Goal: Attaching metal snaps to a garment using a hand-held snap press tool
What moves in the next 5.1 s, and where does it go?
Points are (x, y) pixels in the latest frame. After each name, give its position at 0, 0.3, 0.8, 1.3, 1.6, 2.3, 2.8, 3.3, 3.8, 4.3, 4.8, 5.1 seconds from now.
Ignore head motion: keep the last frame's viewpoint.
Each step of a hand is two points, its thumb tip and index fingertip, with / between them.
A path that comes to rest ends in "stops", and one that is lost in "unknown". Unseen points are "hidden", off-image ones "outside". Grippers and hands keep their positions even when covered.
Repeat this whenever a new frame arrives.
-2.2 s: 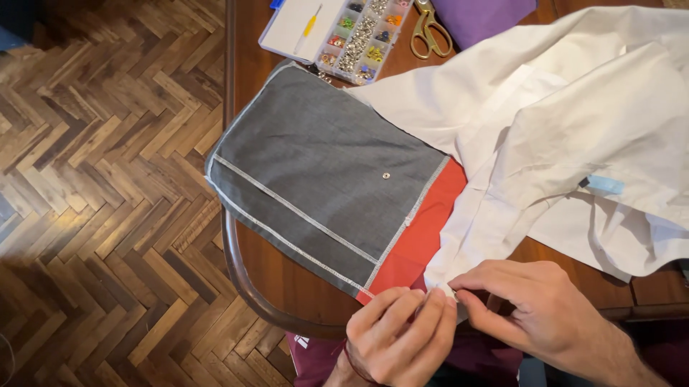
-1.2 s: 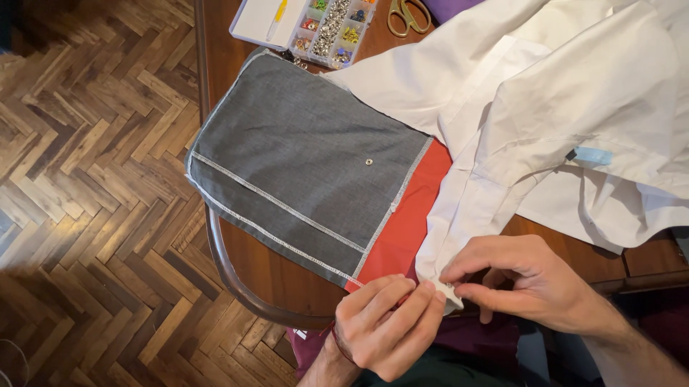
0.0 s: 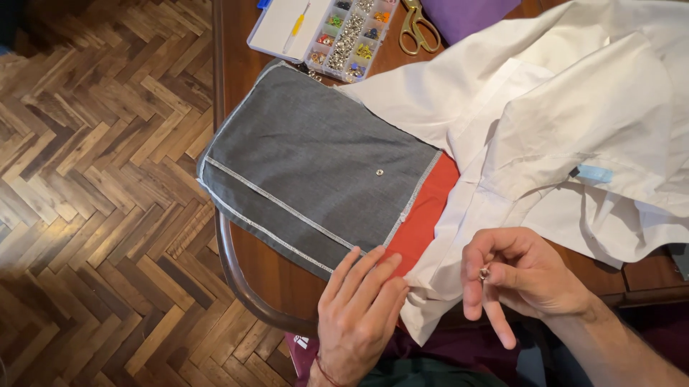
white garment with gray and red panel: (479, 159) (474, 158) (477, 158) (479, 182) (485, 179) (482, 173) (479, 160) (486, 167) (502, 164) (510, 182) (512, 178) (505, 172)
silver snap ring: (379, 172) (379, 172) (379, 172) (379, 172) (379, 172) (379, 172) (379, 172) hidden hidden hidden (559, 362) hidden
small metal snap piece: (484, 274) (480, 271) (477, 257) (414, 198) (383, 169) (325, 115) (325, 115) hidden hidden hidden hidden hidden
left hand: (403, 277)/(400, 288) (402, 280)/(398, 291) (403, 280)/(399, 292) (421, 293)/(419, 309) (425, 304)/(423, 310) (429, 295)/(431, 295) (431, 297)/(428, 305) (441, 306)/(434, 309) (430, 319)/(427, 322) (456, 341)/(453, 326) (448, 305)/(443, 297) (440, 289)/(432, 290)
right hand: (491, 273)/(473, 279) (484, 270)/(468, 278) (476, 259)/(467, 262) (353, 101)/(356, 99) (329, 94)/(338, 96) (407, 135)/(412, 128) (428, 245)/(426, 237) (403, 207)/(385, 200) (451, 229)/(443, 230) (508, 321)/(505, 325) (500, 297)/(500, 296) (495, 271)/(489, 272)

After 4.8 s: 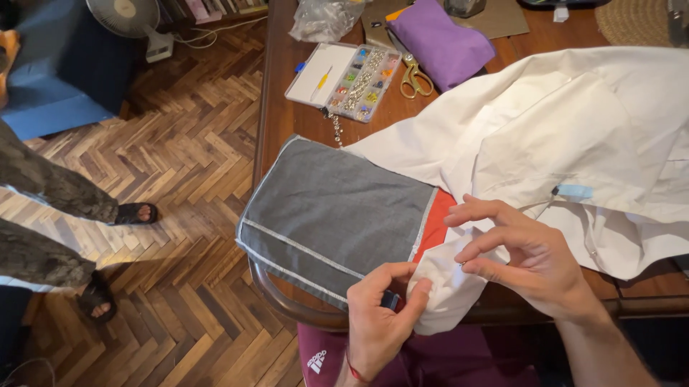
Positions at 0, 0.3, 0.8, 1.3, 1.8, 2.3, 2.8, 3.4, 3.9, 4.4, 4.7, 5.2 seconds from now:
white garment with gray and red panel: (484, 183) (484, 182) (482, 180) (485, 179) (483, 179) (488, 175) (488, 175) (495, 164) (488, 158) (479, 144) stops
left hand: (426, 282)/(422, 276) (425, 276)/(417, 276) (420, 284)/(417, 247) (427, 288)/(427, 257) (431, 290)/(440, 271) (375, 222)/(360, 173) (352, 204)/(349, 171) (324, 184)/(319, 194) (361, 243)/(359, 225) (331, 231)/(329, 179) (339, 172)/(338, 132) (349, 183)/(357, 152)
right hand: (462, 266)/(460, 262) (459, 246)/(453, 247) (431, 229)/(428, 225) (392, 212)/(393, 210) (388, 212)/(392, 211) (406, 192)/(394, 184) (418, 151)/(407, 143) (409, 174)/(407, 164) (407, 173)/(407, 162) (408, 176)/(408, 167) stops

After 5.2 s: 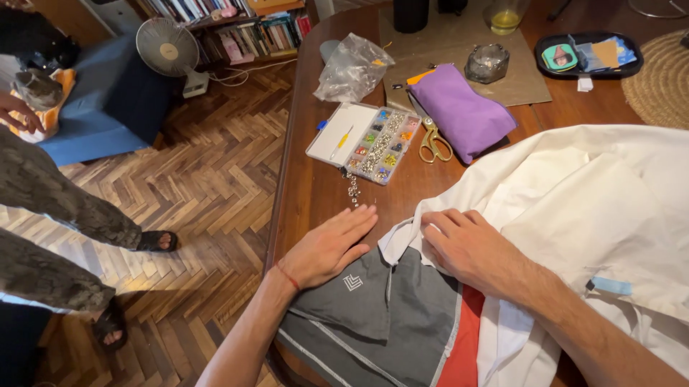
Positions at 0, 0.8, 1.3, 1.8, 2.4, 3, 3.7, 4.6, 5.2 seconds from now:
cluster of loose metal snap parts: (352, 188) (339, 176) (340, 175) hidden hidden hidden (338, 177) stops
left hand: (368, 250)/(377, 217) (370, 223)/(365, 188) (361, 191)/(329, 155) (359, 175)/(344, 161) (354, 176)/(347, 179) (355, 176)/(352, 175) (292, 157)/(301, 154) (294, 151)/(316, 152) (347, 172)/(350, 170)
right hand: (427, 245)/(433, 239) (428, 245)/(433, 239) (427, 245)/(435, 239) (431, 258)/(430, 243) (433, 248)/(433, 233) (435, 251)/(429, 230) (449, 205)/(447, 207) (442, 211)/(441, 205) (448, 208)/(446, 200)

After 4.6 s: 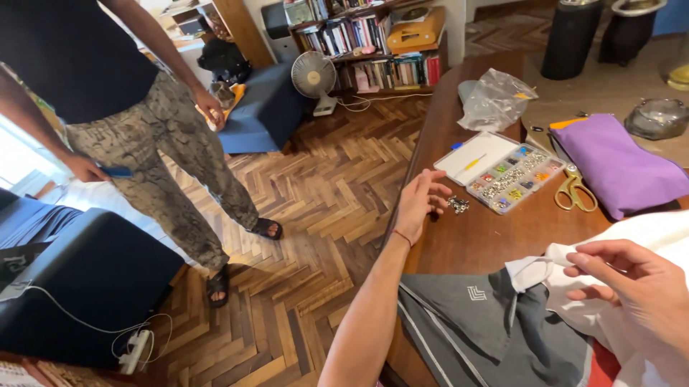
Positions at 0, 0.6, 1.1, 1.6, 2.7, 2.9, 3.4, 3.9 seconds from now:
white garment with gray and red panel: (624, 317) (624, 317) (624, 317) (624, 317) (624, 317) (624, 317) (624, 317) (676, 346)
left hand: (428, 170)/(446, 175) (482, 197)/(485, 195) (580, 260)/(589, 246) (582, 260)/(584, 252) (452, 194)/(457, 194) (456, 184)/(456, 183) outside (475, 337)/(468, 334)
right hand: (580, 258)/(578, 252) (588, 257)/(586, 248) (593, 259)/(608, 253) (578, 261)/(592, 258) (568, 255)/(572, 254) (589, 255)/(592, 249) outside outside

